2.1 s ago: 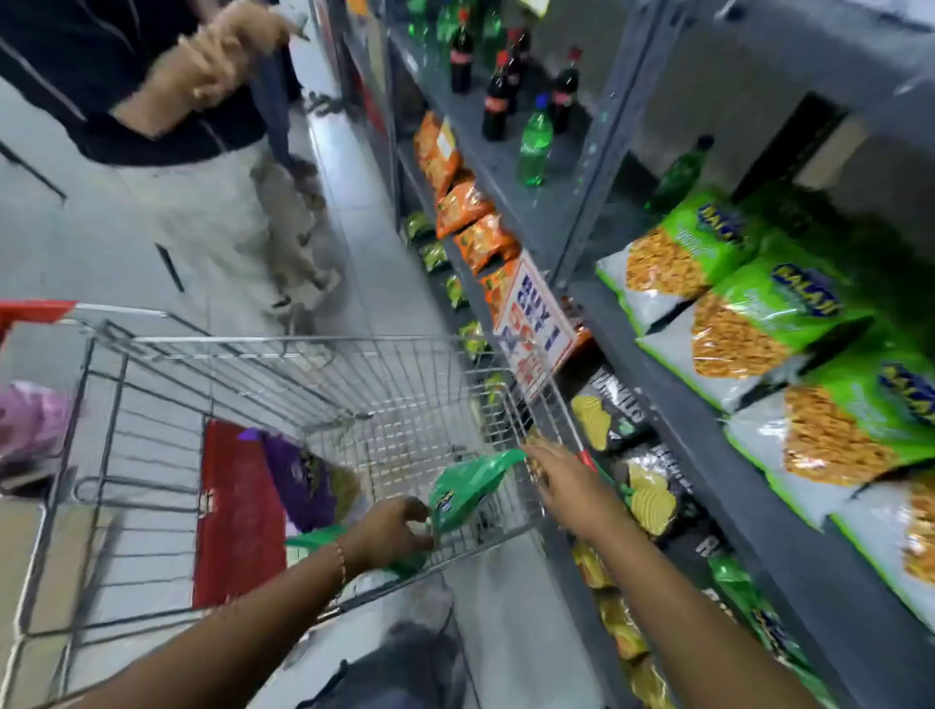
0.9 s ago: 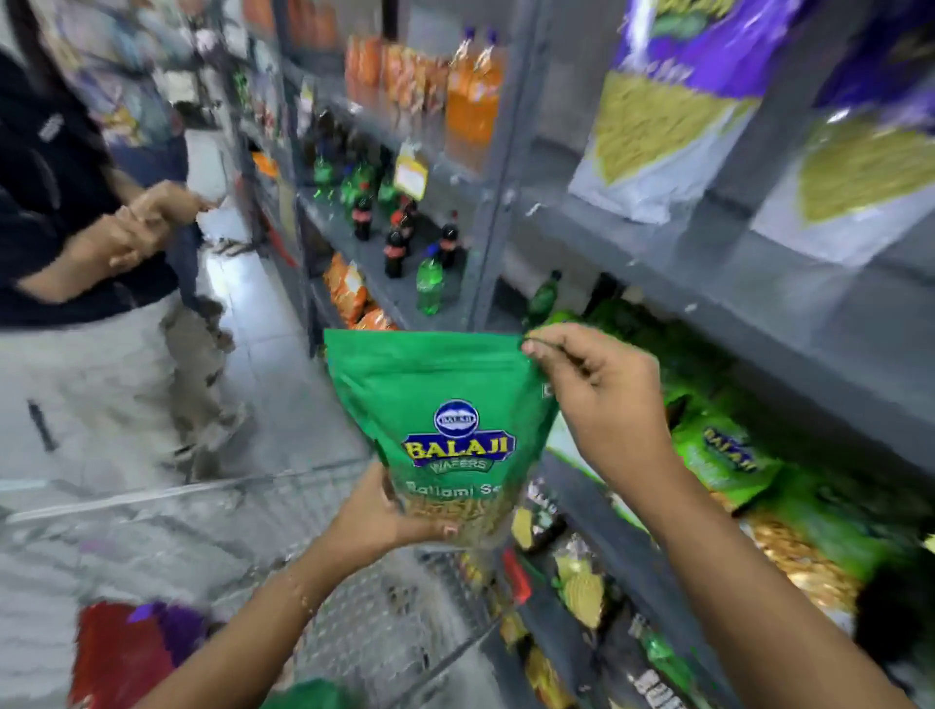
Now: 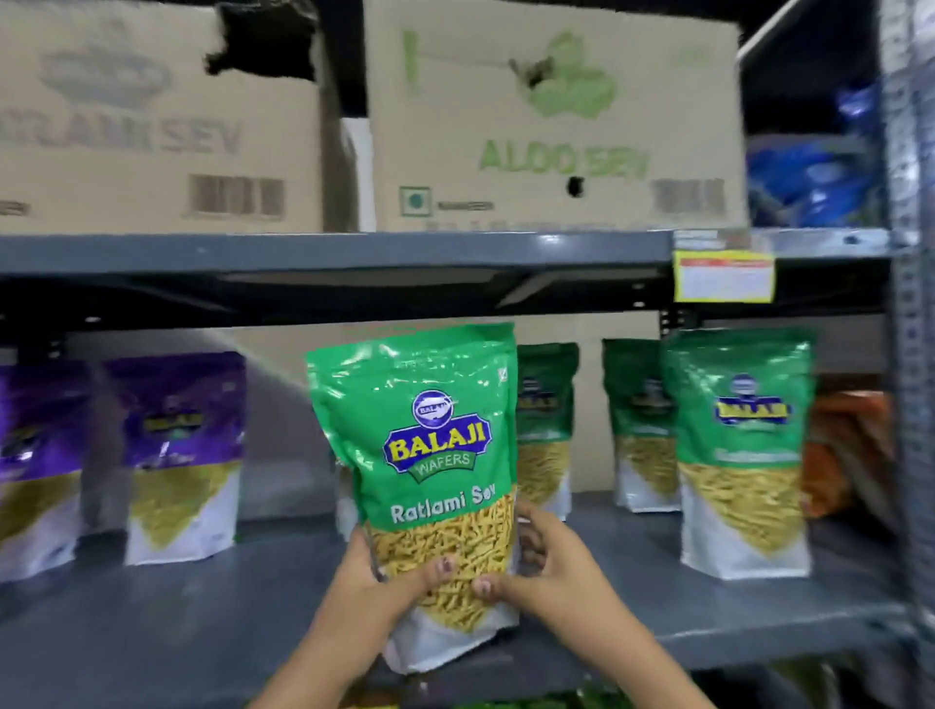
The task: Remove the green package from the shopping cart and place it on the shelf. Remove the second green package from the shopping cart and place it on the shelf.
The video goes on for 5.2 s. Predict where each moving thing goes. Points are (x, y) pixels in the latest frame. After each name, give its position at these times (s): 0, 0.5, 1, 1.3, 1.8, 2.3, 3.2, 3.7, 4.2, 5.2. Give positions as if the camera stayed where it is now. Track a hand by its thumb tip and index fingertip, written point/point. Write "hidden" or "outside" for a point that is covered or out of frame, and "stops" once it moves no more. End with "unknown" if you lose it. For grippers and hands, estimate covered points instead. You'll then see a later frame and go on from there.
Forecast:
green Balaji Ratlami Sev package: (431, 493) (516, 456) (525, 449) (537, 448) (537, 448) (537, 448) (537, 448) (537, 448) (537, 448) hidden
green Balaji Ratlami Sev package: hidden hidden hidden hidden hidden hidden hidden (130, 487) (304, 475) hidden
left hand: (451, 580)/(416, 519) (535, 516)/(507, 489) (546, 505)/(518, 486) (475, 521)/(446, 477) unknown
right hand: (466, 594)/(487, 506) (537, 530)/(556, 481) (548, 522)/(569, 480) (584, 490)/(606, 456) outside unknown

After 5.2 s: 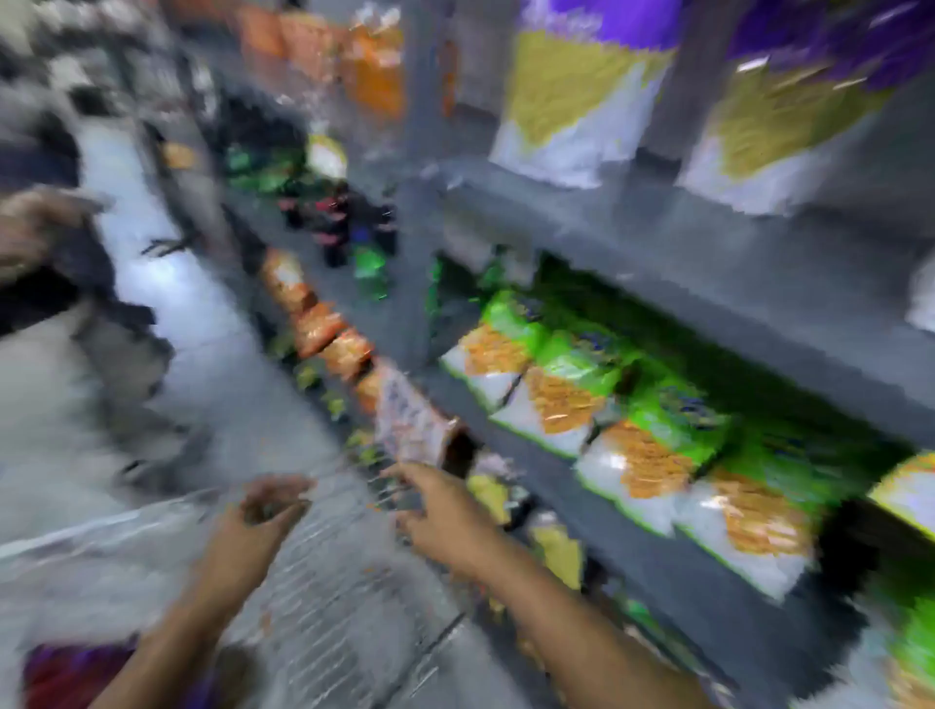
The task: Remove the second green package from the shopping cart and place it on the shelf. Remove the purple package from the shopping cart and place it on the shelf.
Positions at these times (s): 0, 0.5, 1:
purple Balaji Aloo Sev package: (197, 675) (157, 683) (169, 670)
left hand: (305, 510)/(318, 488) (94, 677)/(98, 662) (129, 665)/(160, 640)
right hand: (407, 519)/(389, 481) outside outside/(285, 678)

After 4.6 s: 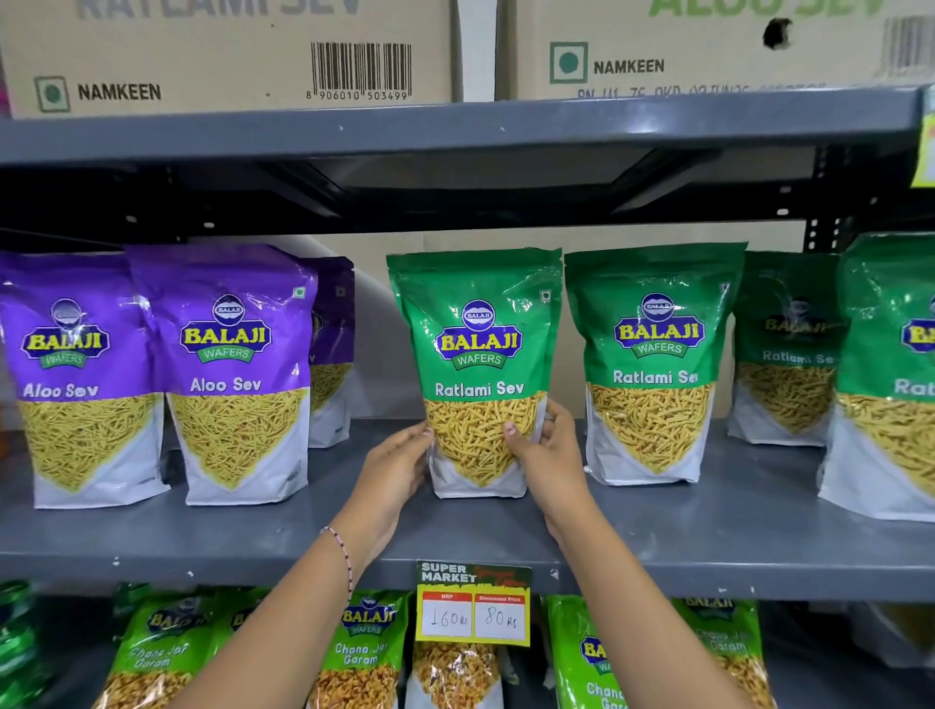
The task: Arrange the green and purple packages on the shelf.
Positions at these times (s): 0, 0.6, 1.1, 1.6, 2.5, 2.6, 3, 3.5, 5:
green Balaji Ratlami Sev package: (652, 367) (652, 367) (643, 368) (657, 373) (670, 376) stops
green Balaji Ratlami Sev package: (479, 376) (483, 377) (483, 377) (483, 377) (483, 377) (483, 377) (480, 379) (502, 378) (493, 380)
purple Balaji Aloo Sev package: (234, 376) (234, 376) (234, 376) (234, 376) (234, 376) (234, 376) (234, 376) (234, 376) (286, 375)
left hand: (431, 439)/(442, 427) (544, 418)/(543, 389) (620, 421)/(621, 413) (622, 429)/(632, 437) (615, 439)/(603, 427) (513, 425)/(495, 409) (459, 453)/(452, 430) (458, 448)/(452, 429) (226, 454)/(226, 442)
right hand: (502, 429)/(525, 404) (718, 394)/(741, 376) (693, 440)/(699, 413) (733, 427)/(737, 418) (813, 417)/(825, 405) (753, 413)/(761, 402) (514, 450)/(528, 412) (542, 444)/(553, 407) (293, 459)/(311, 424)

